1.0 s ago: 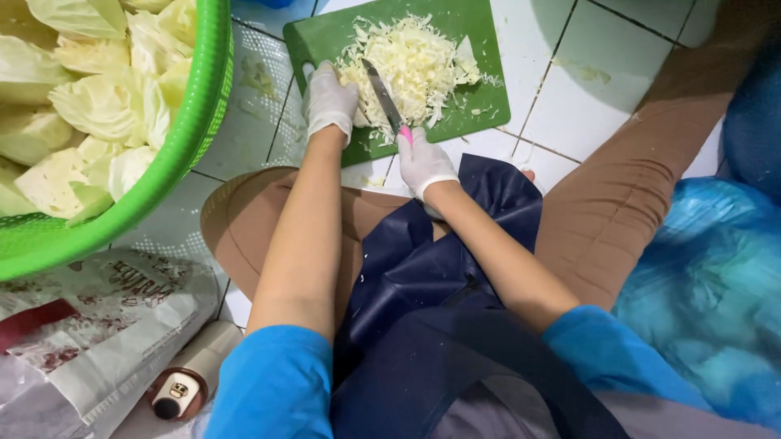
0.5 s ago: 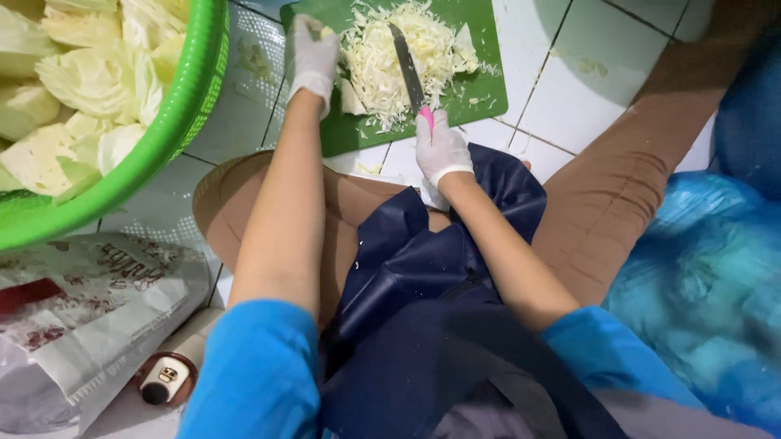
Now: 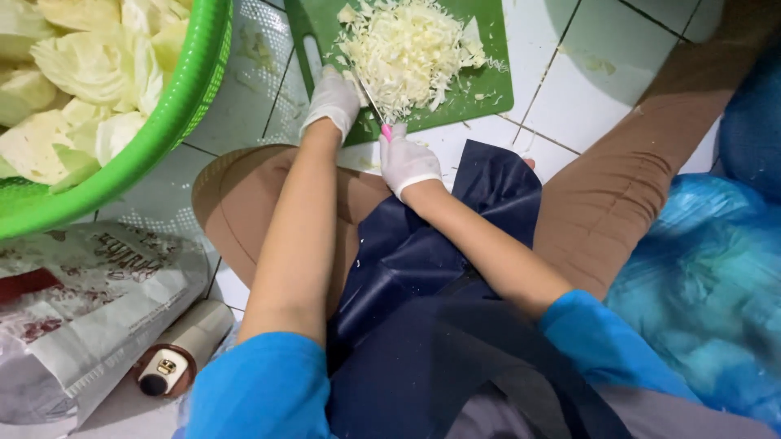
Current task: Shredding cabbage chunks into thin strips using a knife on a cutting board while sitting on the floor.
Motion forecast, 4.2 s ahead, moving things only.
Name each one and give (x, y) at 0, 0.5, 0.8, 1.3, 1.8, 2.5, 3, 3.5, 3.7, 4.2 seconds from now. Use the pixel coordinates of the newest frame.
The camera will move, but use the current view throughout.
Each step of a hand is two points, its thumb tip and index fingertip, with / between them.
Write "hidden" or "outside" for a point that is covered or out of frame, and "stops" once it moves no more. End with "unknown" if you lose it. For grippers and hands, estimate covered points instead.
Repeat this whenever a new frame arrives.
knife with pink handle: (375, 107) (368, 111) (398, 101) (399, 90) (377, 129) (376, 122) (368, 112) (367, 110) (391, 92) (472, 60)
pale cabbage wedge: (355, 88) (334, 87) (340, 90) hidden hidden hidden hidden hidden hidden hidden
small cabbage piece: (347, 15) (347, 15) (347, 15) (347, 15) hidden hidden (348, 103) hidden hidden hidden
left hand: (344, 86)/(332, 69) (346, 86)/(323, 83) (349, 92)/(329, 91) (299, 13)/(311, 3) (336, 24)/(338, 18) (346, 100)/(338, 97) (337, 91)/(340, 95) (343, 93)/(340, 98) (350, 86)/(341, 94) (309, 77)/(293, 78)
right hand: (383, 139)/(398, 138) (378, 133)/(388, 130) (407, 135)/(412, 146) (411, 135)/(413, 139) (392, 151)/(404, 153) (387, 145)/(401, 148) (376, 136)/(390, 139) (381, 140)/(391, 136) (403, 125)/(418, 126) (470, 93)/(479, 93)

